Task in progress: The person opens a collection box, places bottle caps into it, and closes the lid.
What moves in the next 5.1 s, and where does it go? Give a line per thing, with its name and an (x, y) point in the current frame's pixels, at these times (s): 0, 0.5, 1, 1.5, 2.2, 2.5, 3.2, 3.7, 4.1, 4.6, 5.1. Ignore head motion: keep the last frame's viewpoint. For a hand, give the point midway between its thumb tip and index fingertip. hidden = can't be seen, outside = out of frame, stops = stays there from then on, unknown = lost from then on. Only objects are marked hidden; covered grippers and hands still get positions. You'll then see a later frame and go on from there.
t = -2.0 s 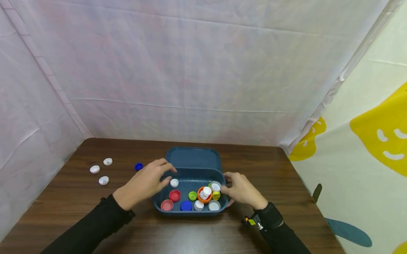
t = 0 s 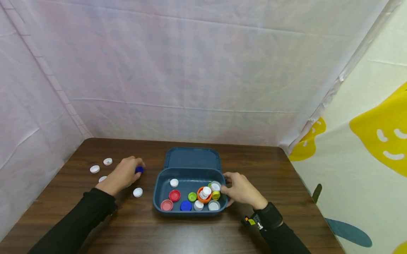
small dark blue bottle cap: (139, 170) (153, 167) (171, 182) (175, 195) stops
white bottle cap: (107, 162) (107, 162) (107, 162) (107, 162) (107, 162) (107, 162) hidden hidden (113, 164) (121, 163) (150, 163)
left hand: (142, 170) (157, 168) (174, 185) (176, 186) (162, 169) (149, 164) (122, 161) (114, 163) (112, 164) (123, 163) (154, 165)

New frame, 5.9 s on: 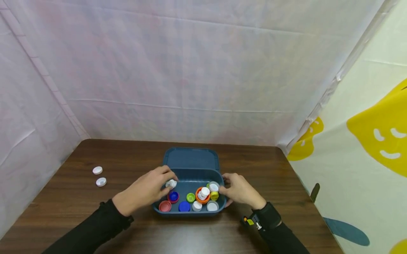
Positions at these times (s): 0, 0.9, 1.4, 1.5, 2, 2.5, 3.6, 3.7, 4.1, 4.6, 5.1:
white bottle cap: (97, 170) (97, 170) (97, 170) hidden hidden hidden (136, 166) (143, 167) (166, 179) (179, 188) (179, 188)
left hand: (173, 186) (154, 171) (129, 165) (123, 164) (107, 165) (104, 168) (139, 167) (146, 168) (171, 182) (175, 188) (170, 182)

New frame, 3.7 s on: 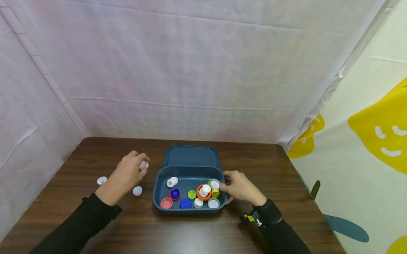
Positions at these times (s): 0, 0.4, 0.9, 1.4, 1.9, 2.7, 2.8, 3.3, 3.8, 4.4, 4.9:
white bottle cap: (144, 165) (168, 177) (180, 186) stops
white bottle cap: (102, 181) (102, 181) (102, 181) (102, 181) (102, 181) (103, 180) (103, 180) (104, 180) (105, 179) (119, 173) (147, 168)
left hand: (148, 166) (172, 180) (177, 186) (171, 180) (157, 173) (120, 175) (116, 177) (105, 179) (106, 180) (121, 172) (152, 169)

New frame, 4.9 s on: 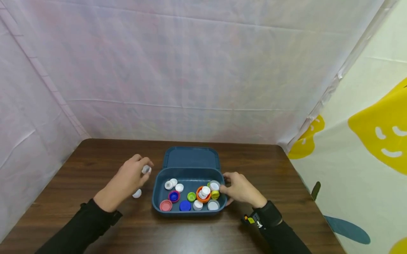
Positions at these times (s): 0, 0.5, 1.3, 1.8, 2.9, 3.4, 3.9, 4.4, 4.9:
white bottle cap: (146, 169) (171, 181) (179, 188) stops
white bottle cap: (137, 193) hidden hidden hidden (136, 190) (137, 191) (137, 189) (147, 178) (163, 181)
left hand: (151, 171) (175, 184) (177, 186) (163, 177) (142, 190) (142, 191) (143, 189) (153, 180) (168, 183)

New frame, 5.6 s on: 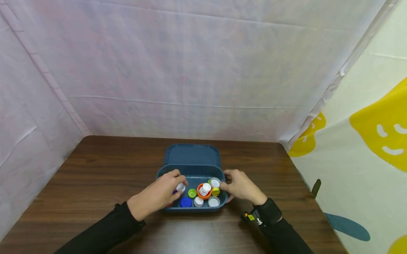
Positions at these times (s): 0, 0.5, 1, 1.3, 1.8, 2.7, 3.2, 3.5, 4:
left hand: (184, 191) (183, 190) (179, 187) (175, 184) (168, 178) (161, 177) stops

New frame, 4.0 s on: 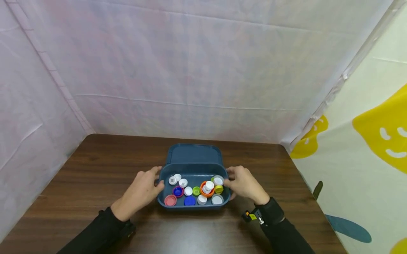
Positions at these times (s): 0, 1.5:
blue plastic box: (194, 186) (184, 181)
left hand: (162, 176) (156, 169)

